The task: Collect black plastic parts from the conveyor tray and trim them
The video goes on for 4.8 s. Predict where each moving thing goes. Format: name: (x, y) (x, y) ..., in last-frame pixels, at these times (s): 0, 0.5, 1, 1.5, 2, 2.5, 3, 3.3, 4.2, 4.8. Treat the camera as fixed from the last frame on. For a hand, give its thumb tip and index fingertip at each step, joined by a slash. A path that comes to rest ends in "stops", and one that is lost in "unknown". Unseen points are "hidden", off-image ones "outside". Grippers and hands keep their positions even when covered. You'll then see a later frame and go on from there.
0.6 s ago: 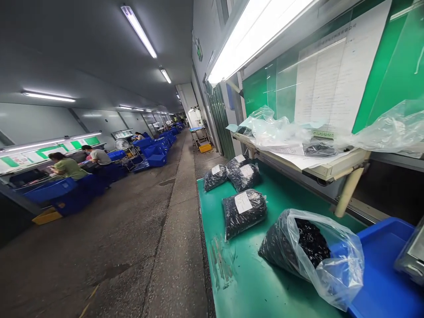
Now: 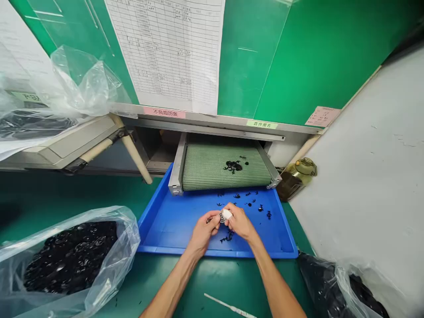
white-wrapped trimming tool: (227, 214) (239, 170) (224, 217) (231, 234) (238, 192) (244, 170) (225, 230) (228, 211) (228, 204) (251, 224)
bunch of black plastic parts: (220, 219) (207, 222) (215, 228) (224, 231) (217, 228) (210, 225) (219, 235) (218, 226) (220, 228) (245, 237)
left hand: (219, 216)/(217, 211) (209, 210)/(208, 213) (222, 214)/(222, 217) (230, 224)/(227, 234) (224, 216)/(223, 222) (215, 211)/(217, 215) (226, 218)/(223, 226) (222, 215)/(221, 220) (222, 213)/(223, 216) (256, 227)/(246, 237)
right hand: (231, 216)/(224, 216) (243, 171)/(235, 166) (224, 217)/(220, 214) (234, 232)/(229, 230) (241, 194)/(232, 190) (246, 172)/(242, 168) (228, 227)/(224, 223) (231, 214)/(225, 214) (229, 205)/(224, 198) (248, 228)/(244, 219)

